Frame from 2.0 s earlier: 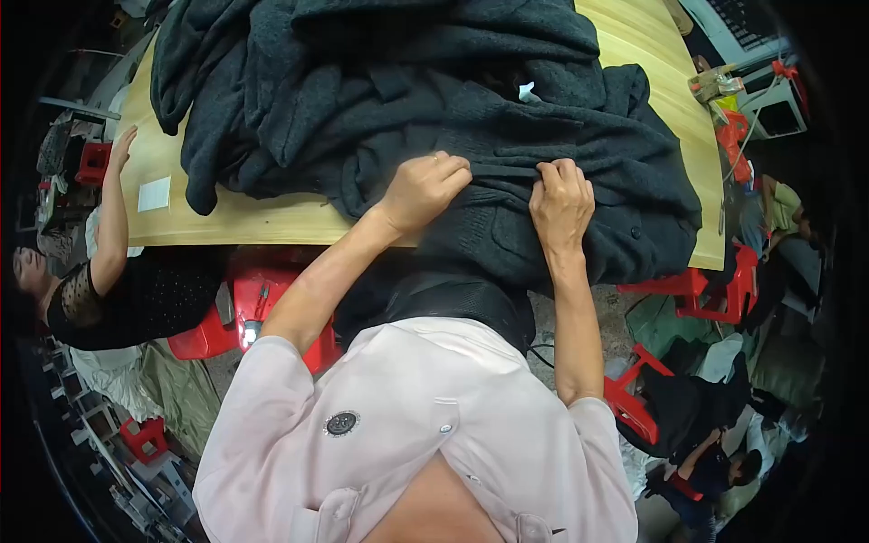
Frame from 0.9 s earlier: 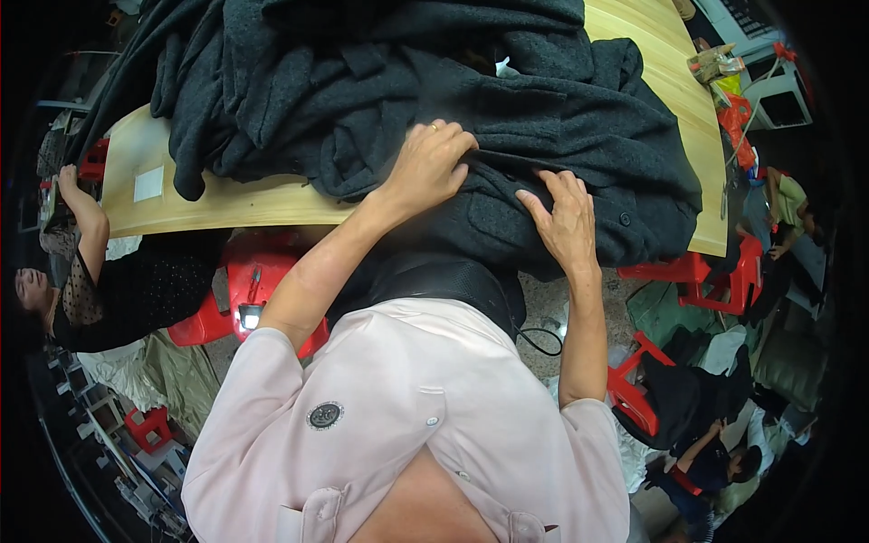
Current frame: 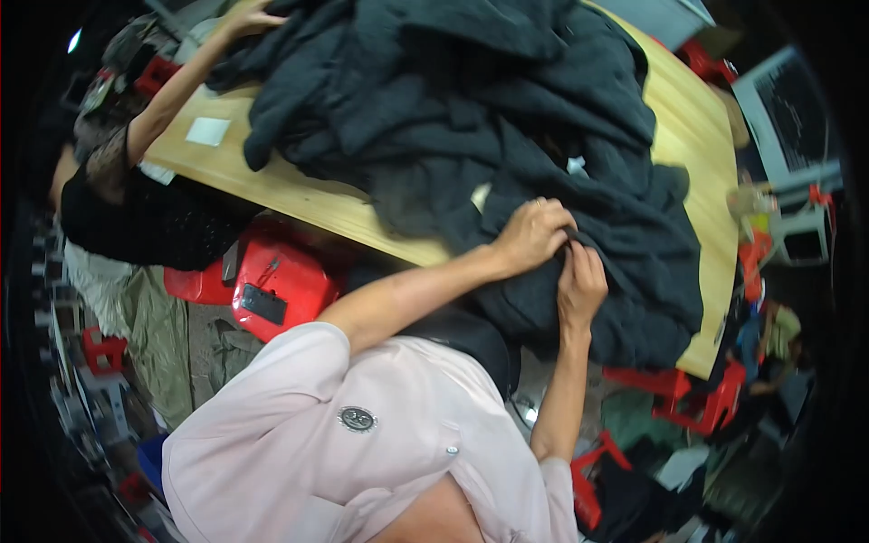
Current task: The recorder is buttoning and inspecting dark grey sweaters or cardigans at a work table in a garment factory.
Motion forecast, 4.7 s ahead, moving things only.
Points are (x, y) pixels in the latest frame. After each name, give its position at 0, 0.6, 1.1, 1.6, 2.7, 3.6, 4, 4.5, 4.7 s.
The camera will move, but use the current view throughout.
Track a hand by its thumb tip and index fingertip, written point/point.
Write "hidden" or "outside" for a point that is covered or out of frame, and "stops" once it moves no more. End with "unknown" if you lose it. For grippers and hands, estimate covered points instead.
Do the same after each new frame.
left hand: (565, 232)/(567, 229) (571, 249)/(566, 241) (566, 261)/(569, 248) (562, 254)/(566, 243) (569, 270)/(577, 266) (589, 286)/(589, 282) (598, 288)/(597, 279) (595, 297)/(599, 287) (591, 294)/(596, 283)
right hand: (572, 250)/(572, 241) (569, 259)/(571, 252) (573, 258)/(574, 258) (570, 256)/(575, 256) (574, 297)/(588, 289) (595, 300)/(599, 294) stops

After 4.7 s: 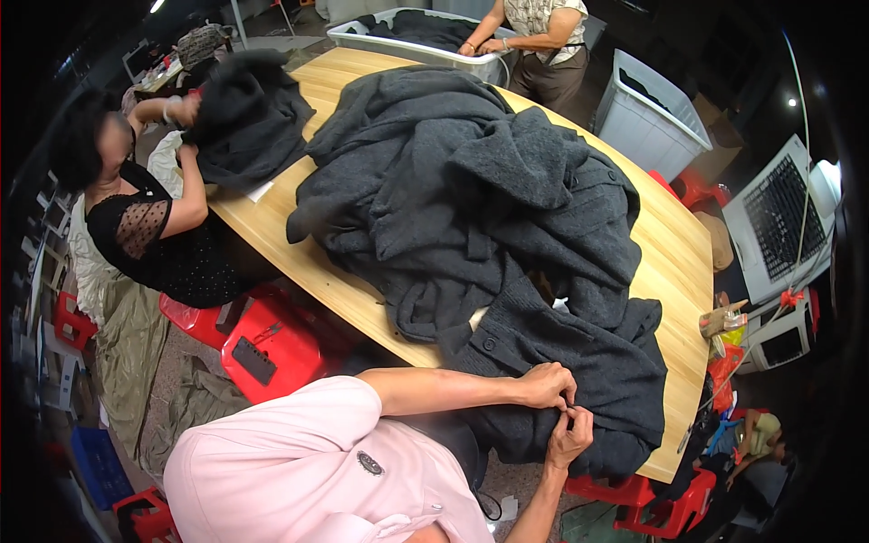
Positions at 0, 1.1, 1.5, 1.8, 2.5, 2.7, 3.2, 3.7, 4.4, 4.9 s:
dark grey buttoned cardigan: (568, 377) (571, 380) (573, 378) (566, 358) (563, 376) (559, 377) (558, 379) (557, 381) (550, 379) (553, 374)
left hand: (561, 408)/(567, 400) (592, 418)/(589, 410) (595, 426)/(593, 418) (601, 414)/(602, 408) (596, 419)/(597, 411) (588, 422)/(591, 414) (594, 424)/(591, 419) (593, 427)/(591, 425) (588, 434)/(593, 429) (566, 438)/(571, 433)
right hand: (568, 411)/(570, 412) (581, 439)/(589, 430) (593, 437)/(595, 433) (599, 422)/(600, 418) (590, 436)/(597, 432) (588, 436)/(594, 433) (594, 437)/(598, 435) (592, 438)/(596, 437) (592, 439)/(599, 443) (591, 442)/(604, 435)

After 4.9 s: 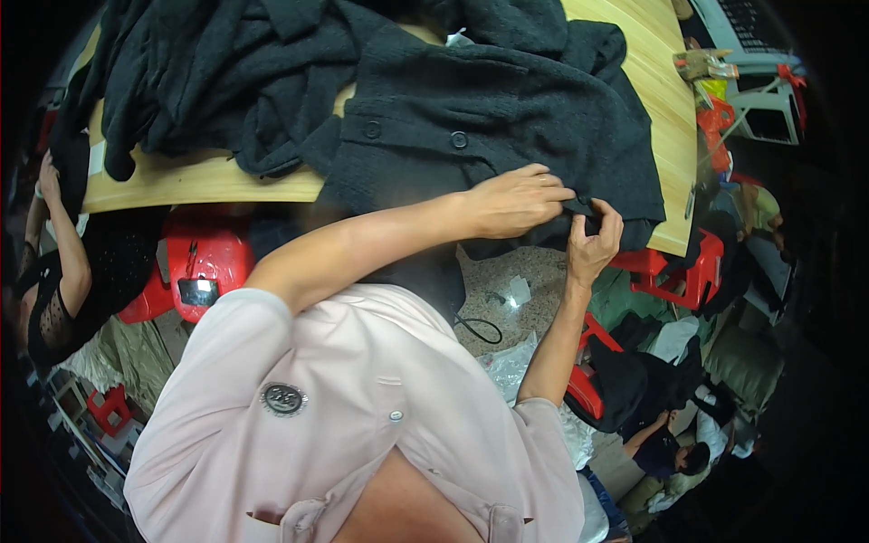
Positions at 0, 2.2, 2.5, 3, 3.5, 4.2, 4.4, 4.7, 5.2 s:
dark grey buttoned cardigan: (500, 136) (100, 81) (82, 107) stops
dark grey buttoned cardigan: hidden hidden outside outside outside hidden outside (348, 6) (368, 13)

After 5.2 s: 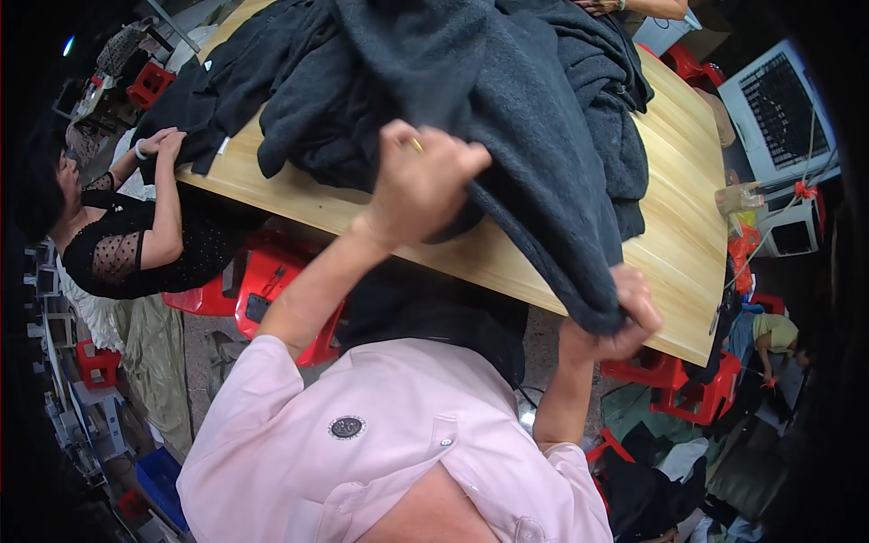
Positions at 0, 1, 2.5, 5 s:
dark grey buttoned cardigan: (502, 129) (482, 147) (509, 262) (528, 260)
left hand: (455, 181)/(487, 161) (365, 178)/(339, 126) (603, 222)/(589, 198) (486, 230)/(489, 226)
right hand: (582, 291)/(617, 296) (712, 316)/(712, 330) (664, 289)/(664, 310) (570, 266)/(589, 247)

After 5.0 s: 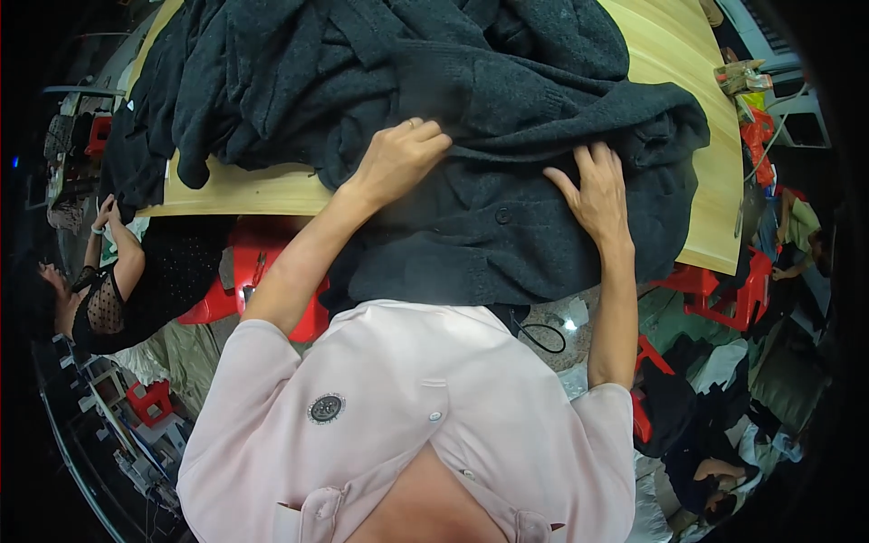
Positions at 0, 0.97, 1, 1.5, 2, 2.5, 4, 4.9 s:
dark grey buttoned cardigan: (516, 170) (537, 163) (534, 163) (534, 159) (514, 168) (514, 164) (508, 158) (527, 152)
left hand: (438, 153)/(438, 148) (462, 202)/(442, 180) (453, 197)/(432, 176) (444, 205)/(434, 192) (426, 193)/(420, 175) (441, 168)/(446, 159) (442, 187)/(435, 173) (451, 193)/(455, 182)
right hand: (552, 172)/(572, 146) (632, 177)/(657, 193) (627, 176)/(653, 191) (637, 186)/(661, 200) (441, 200)/(439, 178) (441, 196)/(442, 184) (459, 181)/(461, 184) (521, 192)/(530, 182)

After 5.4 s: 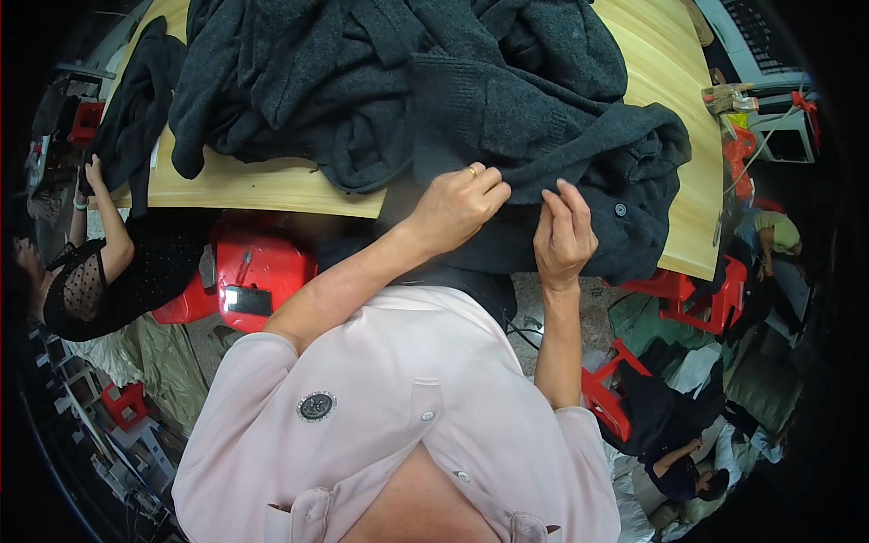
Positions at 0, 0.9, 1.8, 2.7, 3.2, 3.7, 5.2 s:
left hand: (491, 199)/(493, 196) (499, 189)/(498, 185) (501, 200)/(499, 193) (486, 196)/(485, 190) (492, 210)/(488, 198) (532, 179)/(559, 161) (539, 200)/(545, 192)
right hand: (551, 197)/(551, 193) (506, 202)/(509, 193) (515, 212)/(516, 209) (509, 199)/(510, 202) (556, 203)/(567, 192) (585, 178)/(587, 166) (564, 214)/(565, 207)

